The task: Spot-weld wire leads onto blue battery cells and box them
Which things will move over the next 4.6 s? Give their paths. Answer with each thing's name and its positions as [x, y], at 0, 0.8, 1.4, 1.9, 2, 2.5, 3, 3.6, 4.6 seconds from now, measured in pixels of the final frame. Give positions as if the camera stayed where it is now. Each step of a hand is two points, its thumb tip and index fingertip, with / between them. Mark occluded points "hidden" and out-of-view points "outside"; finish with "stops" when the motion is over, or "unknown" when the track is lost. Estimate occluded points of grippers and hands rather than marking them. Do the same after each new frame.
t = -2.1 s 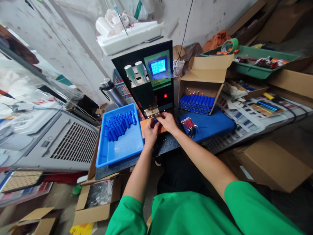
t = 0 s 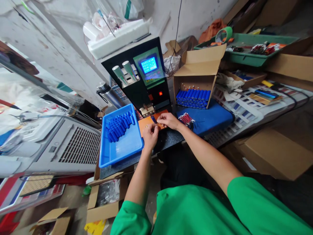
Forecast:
red and black wire lead: [159, 124] [158, 122] [159, 120] [160, 120] [160, 120] [159, 119] [155, 117] stops
left hand: [157, 126]/[158, 127] [153, 125]/[152, 124] [154, 121]/[151, 121] [157, 122]/[154, 117] [155, 121]/[154, 118] stops
right hand: [156, 121]/[159, 122] [156, 119]/[159, 121] [157, 117]/[160, 119] [157, 115]/[161, 119] [157, 115]/[161, 119] [159, 115]/[161, 118] [154, 113]/[157, 116] [153, 114]/[155, 117] [151, 115]/[155, 117]

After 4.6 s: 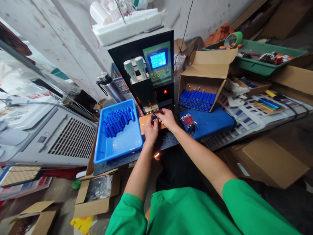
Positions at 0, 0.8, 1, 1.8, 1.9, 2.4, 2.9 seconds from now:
blue battery cell: hidden [154, 118] [156, 116] [178, 97] [181, 95] hidden hidden
right hand: [154, 112]/[157, 115] [161, 116]/[161, 117] [155, 116]/[157, 116] [184, 93]/[183, 92] [185, 92]/[184, 92] [191, 89]/[190, 87] [187, 93]/[184, 94]

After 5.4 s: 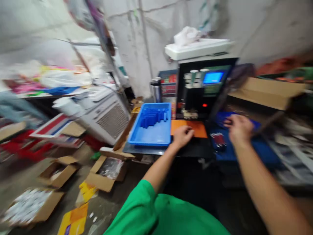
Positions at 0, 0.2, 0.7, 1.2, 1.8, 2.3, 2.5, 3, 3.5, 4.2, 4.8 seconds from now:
blue battery cell: hidden hidden hidden hidden hidden hidden [158, 118] [189, 120] [191, 119] [186, 121] [188, 121]
red and black wire lead: hidden [208, 122] [199, 123] [192, 126] [193, 126] [193, 127] [194, 126] [200, 123] [197, 123] [192, 119] [192, 118]
left hand: [194, 132]/[193, 131] [192, 125]/[193, 126] [192, 125]/[192, 127] [192, 126]/[191, 128] [155, 122]/[155, 114] [155, 122]/[154, 120] [161, 119]/[160, 118] [191, 122]/[189, 121] stops

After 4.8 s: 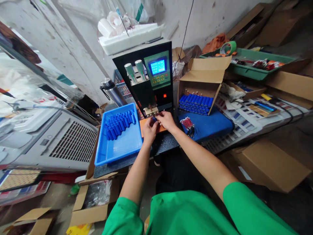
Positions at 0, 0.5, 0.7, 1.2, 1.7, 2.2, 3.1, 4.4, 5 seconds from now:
blue battery cell: [153, 121] [153, 121] [153, 121] [155, 120] [157, 121] [157, 121] [160, 123] [155, 119] [154, 120]
red and black wire lead: [156, 116] [156, 117] [157, 117] [161, 121] [163, 120] [161, 125] [163, 121] [162, 119] [157, 117]
left hand: [158, 121]/[157, 122] [157, 121]/[157, 121] [158, 121]/[157, 120] [159, 121]/[157, 120] [160, 129]/[160, 127] [157, 128]/[158, 129] [160, 127]/[160, 119] [157, 121]/[157, 119] [157, 122]/[156, 118]
right hand: [153, 115]/[156, 117] [153, 114]/[157, 117] [155, 115]/[159, 119] [158, 114]/[162, 120] [160, 113]/[163, 118] [158, 121]/[161, 122] [161, 117]/[163, 120] [160, 114]/[164, 119] [156, 114]/[159, 118]

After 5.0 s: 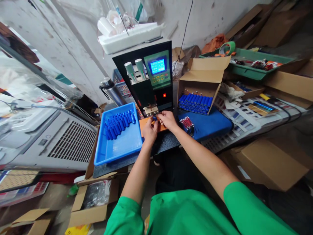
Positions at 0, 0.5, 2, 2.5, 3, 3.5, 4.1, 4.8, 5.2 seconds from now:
blue battery cell: [154, 119] [154, 119] [155, 120] [157, 120] [156, 118] [156, 118] [164, 113] [181, 98] hidden
right hand: [156, 114]/[158, 117] [154, 115]/[157, 117] [161, 117]/[161, 117] [157, 120]/[156, 120] [156, 119]/[157, 113] [156, 118]/[157, 114] [163, 114]/[163, 113] [180, 98]/[181, 97] [180, 99]/[180, 95]

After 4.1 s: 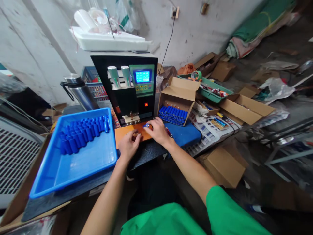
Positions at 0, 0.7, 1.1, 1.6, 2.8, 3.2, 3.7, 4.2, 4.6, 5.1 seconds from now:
blue battery cell: [147, 125] [162, 111] hidden hidden hidden hidden hidden hidden hidden hidden
red and black wire lead: hidden hidden hidden hidden [168, 124] [154, 137] [151, 143] [141, 145] [138, 149] [137, 141]
left hand: [139, 134]/[137, 131] [138, 134]/[137, 133] [138, 134]/[137, 133] [139, 133]/[138, 132] [140, 135]/[139, 133] [154, 148]/[151, 142] [150, 149]/[149, 147] [141, 147]/[141, 149] [133, 149]/[133, 151] [79, 154]/[74, 145]
right hand: [145, 126]/[145, 125] [162, 112]/[162, 110] [162, 112]/[162, 109] [167, 126]/[166, 127] [167, 117]/[169, 119] [154, 129]/[155, 130] [151, 132]/[153, 135] [141, 143]/[142, 143] [137, 147]/[139, 148] [136, 139]/[137, 141]

